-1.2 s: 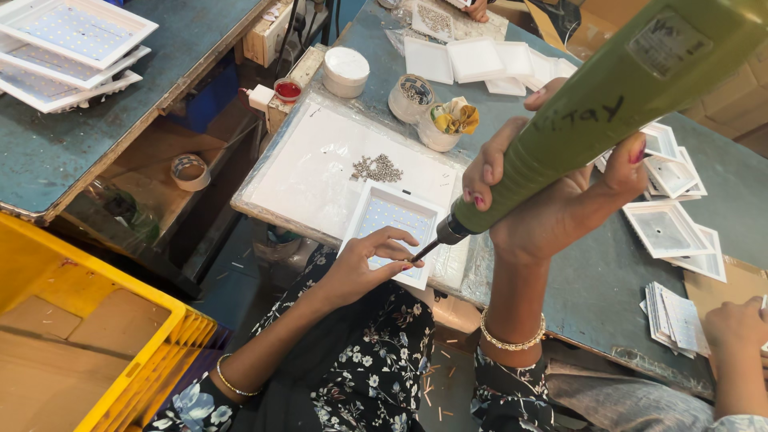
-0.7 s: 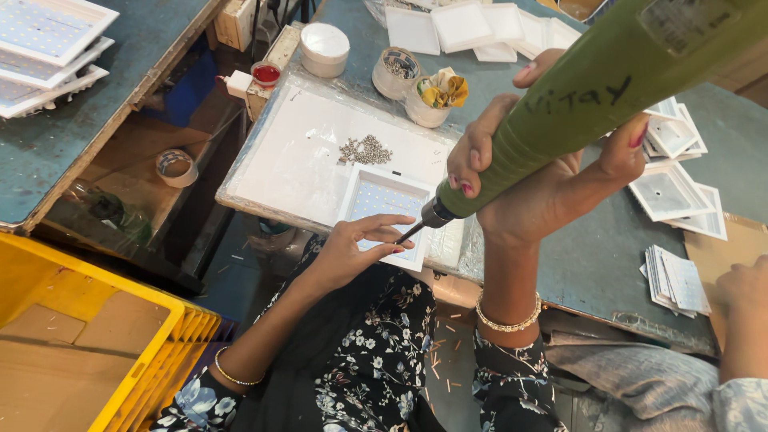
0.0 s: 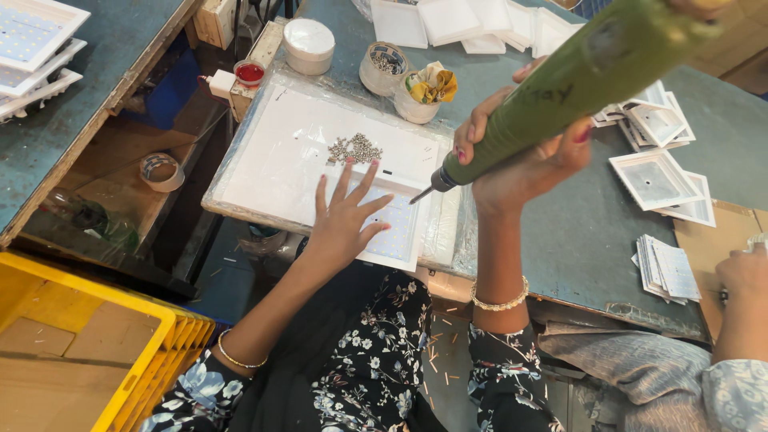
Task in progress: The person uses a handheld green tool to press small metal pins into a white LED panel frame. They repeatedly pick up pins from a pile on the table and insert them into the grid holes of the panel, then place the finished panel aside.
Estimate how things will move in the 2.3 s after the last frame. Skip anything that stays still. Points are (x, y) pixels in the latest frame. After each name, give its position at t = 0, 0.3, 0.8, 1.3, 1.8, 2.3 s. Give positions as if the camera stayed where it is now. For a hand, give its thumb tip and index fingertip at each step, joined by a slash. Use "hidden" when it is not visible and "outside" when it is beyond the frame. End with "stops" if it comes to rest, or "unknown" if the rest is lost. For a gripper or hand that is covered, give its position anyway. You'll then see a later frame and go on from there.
green electric screwdriver: (558, 92) (535, 79) (508, 73) (503, 77) (527, 69) (522, 105)
left hand: (386, 230)/(390, 200) (382, 237)/(384, 198) (382, 235)/(385, 195) (381, 234)/(384, 194) (346, 164)/(342, 158) (343, 133)/(336, 128)
right hand: (600, 121)/(517, 87) (558, 109)/(496, 83) (533, 95)/(475, 76) (530, 99)/(473, 84) (568, 93)/(489, 89) (557, 129)/(473, 126)

